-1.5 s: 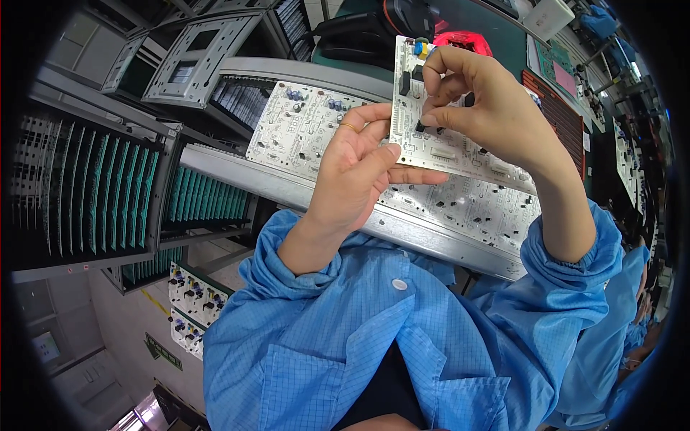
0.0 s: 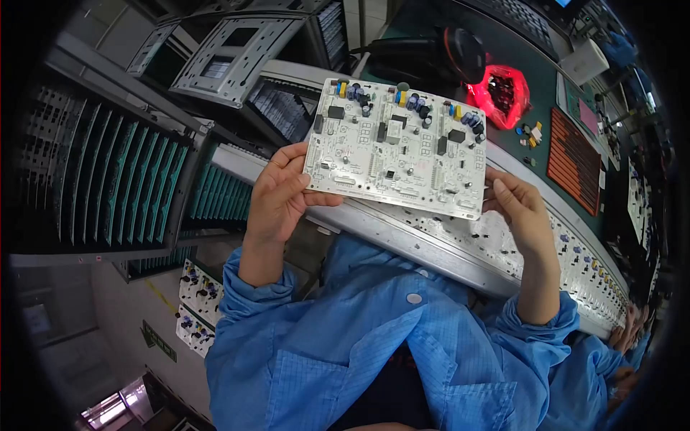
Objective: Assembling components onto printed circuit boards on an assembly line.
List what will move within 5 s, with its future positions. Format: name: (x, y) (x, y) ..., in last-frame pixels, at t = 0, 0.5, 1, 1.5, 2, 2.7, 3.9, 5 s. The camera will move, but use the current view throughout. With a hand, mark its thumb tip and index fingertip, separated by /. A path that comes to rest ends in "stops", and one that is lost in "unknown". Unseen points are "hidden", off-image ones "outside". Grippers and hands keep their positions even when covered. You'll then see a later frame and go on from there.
white circuit board panel with components: (397, 145) (314, 142) (281, 130) (270, 125) (268, 125) (270, 124) (262, 121) (284, 125)
left hand: (304, 175)/(310, 144) (236, 164)/(246, 140) (217, 151)/(223, 130) (210, 143)/(215, 125) (211, 140)/(217, 124) (214, 132)/(222, 120) unknown
right hand: (495, 182)/(480, 173) (410, 177)/(396, 171) (352, 155)/(344, 154) (328, 143)/(322, 147) (325, 139)/(320, 144) (319, 133)/(319, 144) (311, 133)/(316, 149) (308, 164)/(328, 140)

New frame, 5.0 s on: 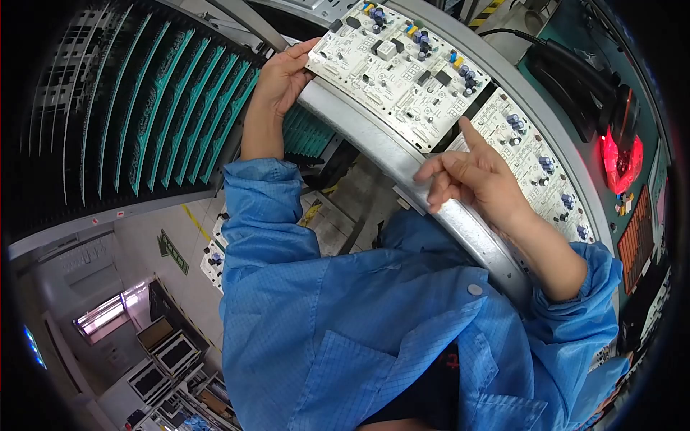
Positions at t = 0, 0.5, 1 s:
right hand: (450, 154)/(464, 121) (468, 159)/(424, 114) (475, 155)/(429, 116)

